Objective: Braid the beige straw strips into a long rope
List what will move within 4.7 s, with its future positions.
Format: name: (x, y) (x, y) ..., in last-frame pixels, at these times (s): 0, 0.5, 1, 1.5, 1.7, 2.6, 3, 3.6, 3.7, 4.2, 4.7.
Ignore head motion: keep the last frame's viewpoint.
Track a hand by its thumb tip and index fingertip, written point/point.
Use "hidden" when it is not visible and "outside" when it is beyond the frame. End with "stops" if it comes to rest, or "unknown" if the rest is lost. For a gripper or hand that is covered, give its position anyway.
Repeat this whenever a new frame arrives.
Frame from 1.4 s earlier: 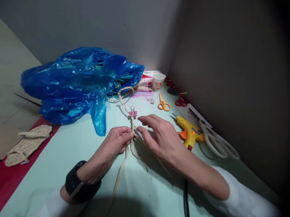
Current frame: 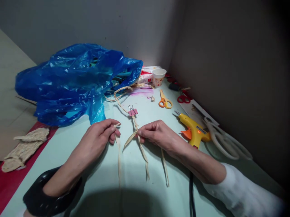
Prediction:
long beige straw strip: (120, 169) (103, 169) (107, 173) (103, 186) (101, 191) (129, 188) (138, 192) (141, 187) (141, 186) (160, 183) (168, 181)
left hand: (117, 125)/(121, 126) (135, 137)/(131, 135) (137, 135)/(134, 141) (132, 134)/(130, 139) (131, 134)/(130, 138) (129, 136)/(130, 139) (132, 139)/(132, 144) (131, 146)/(133, 136) (131, 145)/(134, 137) (142, 134)/(138, 138) (138, 136)/(136, 139)
right hand: (139, 133)/(141, 144) (140, 135)/(142, 144) (140, 135)/(143, 144) (138, 134)/(144, 144) (139, 134)/(148, 144) (138, 135)/(144, 145) (139, 136)/(144, 146) (134, 135)/(138, 143) (133, 134)/(135, 143) (136, 135)/(131, 142) (137, 134)/(139, 129)

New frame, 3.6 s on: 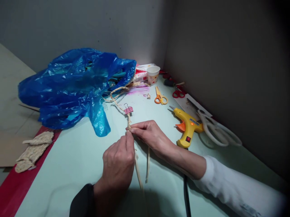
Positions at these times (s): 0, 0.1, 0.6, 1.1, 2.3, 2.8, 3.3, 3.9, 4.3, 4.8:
long beige straw strip: (139, 176) (139, 175) (156, 172) (163, 169) hidden hidden hidden hidden hidden hidden
left hand: (128, 141)/(130, 133) (129, 141)/(131, 133) (137, 130)/(135, 134) (135, 132)/(134, 135) (135, 132)/(132, 133) (134, 133)/(133, 135) (133, 132)/(134, 136) (129, 136)/(131, 142) (136, 142)/(137, 149) (138, 132)/(134, 133)
right hand: (130, 131)/(134, 138) (130, 130)/(132, 138) (133, 131)/(129, 138) (134, 131)/(135, 126) (135, 145)/(133, 145) (132, 130)/(135, 139) (137, 135)/(138, 140) (135, 131)/(137, 141) (132, 132)/(135, 140) (134, 131)/(134, 141)

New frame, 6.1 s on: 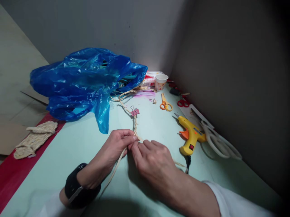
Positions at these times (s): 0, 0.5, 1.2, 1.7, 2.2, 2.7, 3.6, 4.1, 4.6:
left hand: (139, 137)/(138, 142) (138, 139)/(136, 144) (134, 137)/(136, 145) (134, 138)/(133, 151) (139, 135)/(139, 132) (139, 136)/(141, 137) (141, 135)/(138, 141) (140, 135)/(139, 139) (139, 136)/(138, 137)
right hand: (137, 152)/(134, 150) (135, 138)/(137, 145) (140, 135)/(142, 147) (139, 133)/(136, 138) (141, 135)/(147, 145) (144, 137)/(144, 145) (148, 136)/(148, 143) (147, 155)/(140, 156) (146, 136)/(143, 132)

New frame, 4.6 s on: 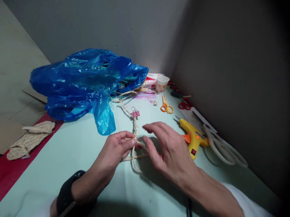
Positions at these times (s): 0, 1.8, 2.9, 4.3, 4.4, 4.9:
beige straw braid with pink binder clip: (135, 128) (139, 128) (141, 131) (137, 128) stops
left hand: (139, 139)/(137, 140) (135, 212)/outside (120, 171)/(117, 182) (136, 141)/(139, 149) (138, 139)/(138, 148) (139, 141)/(138, 149)
right hand: (145, 139)/(142, 135) (140, 139)/(141, 148) (143, 142)/(142, 149) (142, 141)/(141, 152) (142, 140)/(140, 150) (148, 146)/(146, 150)

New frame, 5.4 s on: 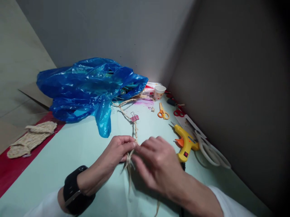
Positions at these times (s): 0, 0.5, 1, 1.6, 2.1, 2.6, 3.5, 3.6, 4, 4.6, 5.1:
left hand: (139, 144)/(139, 148) (137, 143)/(137, 151) (135, 148)/(132, 160) (131, 139)/(132, 142) (133, 148)/(130, 159) (140, 142)/(140, 146) (140, 144)/(139, 147) (139, 143)/(139, 148) (138, 144)/(139, 144) (136, 142)/(135, 145) (136, 143)/(136, 148)
right hand: (139, 152)/(137, 151) (137, 141)/(143, 153) (139, 142)/(142, 153) (138, 142)/(137, 150) (141, 143)/(139, 149) (141, 144)/(137, 152) (149, 148)/(146, 149) (150, 150)/(148, 154) (139, 168)/(136, 171) (144, 146)/(142, 141) (165, 128)/(160, 127)

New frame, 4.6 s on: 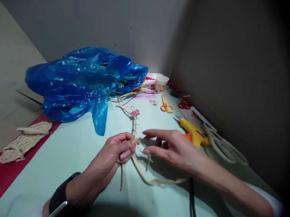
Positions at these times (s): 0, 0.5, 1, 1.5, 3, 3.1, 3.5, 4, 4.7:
large white-handled scissors: (217, 140) (217, 140) (217, 140) (217, 140) (212, 135) (211, 136) (213, 137) (220, 138) (220, 138)
left hand: (137, 140)/(137, 145) (138, 142)/(138, 147) (138, 142)/(137, 148) (139, 142)/(137, 149) (136, 140)/(132, 148) stops
right hand: (147, 145)/(145, 139) (170, 123)/(164, 122) (144, 139)/(138, 142) (150, 127)/(147, 128) (219, 143)/(216, 140) (217, 144)/(216, 142) (216, 145)/(205, 136) (137, 143)/(134, 149) (144, 150)/(141, 149)

